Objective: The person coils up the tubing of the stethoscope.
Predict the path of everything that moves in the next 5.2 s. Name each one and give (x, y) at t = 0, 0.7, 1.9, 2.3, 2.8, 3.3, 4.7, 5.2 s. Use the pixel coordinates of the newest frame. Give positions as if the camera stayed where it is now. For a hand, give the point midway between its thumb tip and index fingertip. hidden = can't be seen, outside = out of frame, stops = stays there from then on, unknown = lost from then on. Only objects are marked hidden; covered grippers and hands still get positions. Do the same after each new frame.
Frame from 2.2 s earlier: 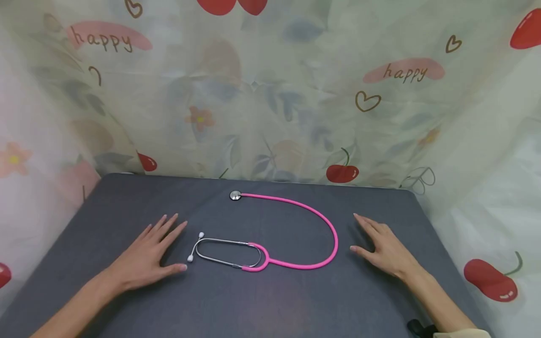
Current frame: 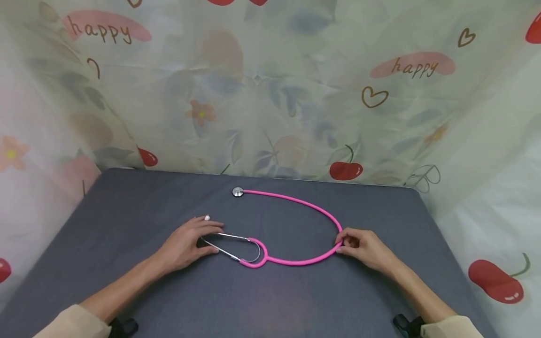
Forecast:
pink stethoscope: (266, 254) (266, 248) (267, 240) (267, 238) (274, 239) (280, 240) (280, 238) (276, 226)
left hand: (223, 239) (221, 234) (222, 230) (225, 229) (235, 227) (242, 229) (262, 232) (258, 225)
right hand: (334, 244) (334, 236) (326, 203) (315, 202) (299, 193) (286, 192) (268, 211) (266, 213)

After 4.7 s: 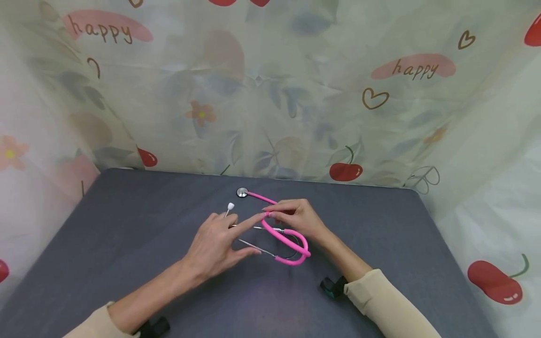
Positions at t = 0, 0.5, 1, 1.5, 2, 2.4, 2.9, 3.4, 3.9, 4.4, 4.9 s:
pink stethoscope: (281, 239) (276, 227) (255, 204) (247, 194) (245, 199) (244, 202) (232, 191) (236, 200) (249, 219) (254, 223) (258, 232)
left hand: (263, 233) (258, 225) (240, 206) (228, 197) (227, 199) (226, 202) (214, 196) (219, 201) (233, 217) (237, 220) (244, 229)
right hand: (268, 212) (267, 214) (278, 206) (271, 210) (268, 219) (266, 220) (270, 214) (266, 219) (265, 214) (264, 210) (256, 209)

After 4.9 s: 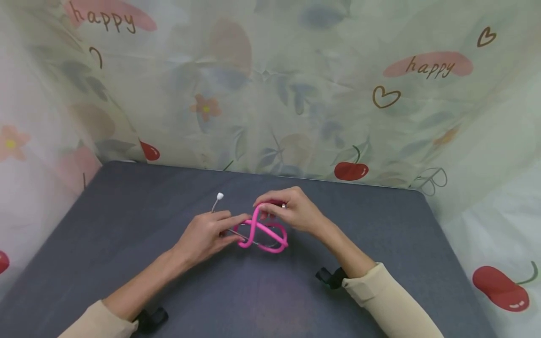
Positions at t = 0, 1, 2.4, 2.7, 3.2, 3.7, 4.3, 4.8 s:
pink stethoscope: (261, 231) (260, 227) (245, 194) (240, 182) (239, 184) (245, 186) (246, 193) (247, 198)
left hand: (247, 227) (247, 224) (226, 191) (217, 183) (216, 183) (226, 188) (232, 195) (234, 200)
right hand: (259, 208) (260, 194) (267, 199) (266, 191) (261, 202) (264, 207) (255, 221) (251, 222)

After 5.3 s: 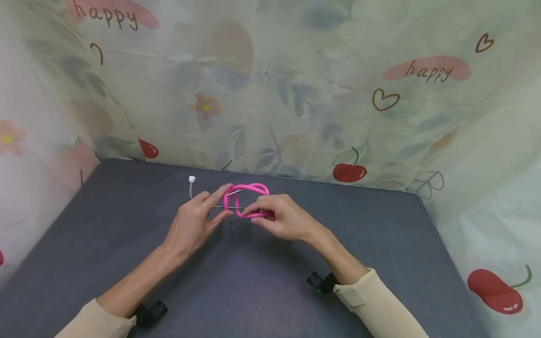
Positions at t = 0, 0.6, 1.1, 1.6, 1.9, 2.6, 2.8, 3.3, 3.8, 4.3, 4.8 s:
pink stethoscope: (244, 199) (245, 206) (245, 211) (245, 213) (250, 217) (252, 222) (253, 219) (249, 211) (250, 210) (245, 201) (242, 196)
left hand: (233, 201) (236, 209) (238, 214) (234, 215) (240, 218) (242, 223) (243, 219) (238, 209) (239, 211) (233, 201) (229, 196)
right hand: (249, 218) (253, 214) (248, 209) (256, 200) (261, 197) (260, 201) (261, 200) (255, 197) (255, 200) (250, 208) (244, 228)

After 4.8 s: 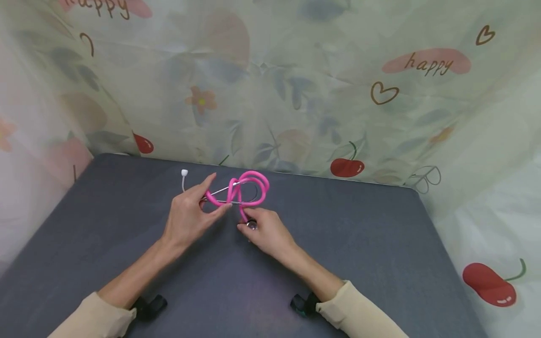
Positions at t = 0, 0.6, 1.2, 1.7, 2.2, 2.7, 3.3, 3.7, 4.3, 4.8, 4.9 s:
pink stethoscope: (239, 192) (236, 189) (242, 200) (246, 205) (248, 207) (248, 208) (249, 208) (249, 207) (250, 210) (251, 214) (250, 215)
left hand: (226, 191) (223, 190) (229, 199) (232, 203) (235, 204) (238, 207) (237, 206) (236, 206) (236, 206) (233, 212) (233, 213)
right hand: (241, 223) (246, 213) (265, 195) (261, 208) (256, 206) (254, 206) (253, 203) (254, 202) (259, 203) (263, 208) (265, 210)

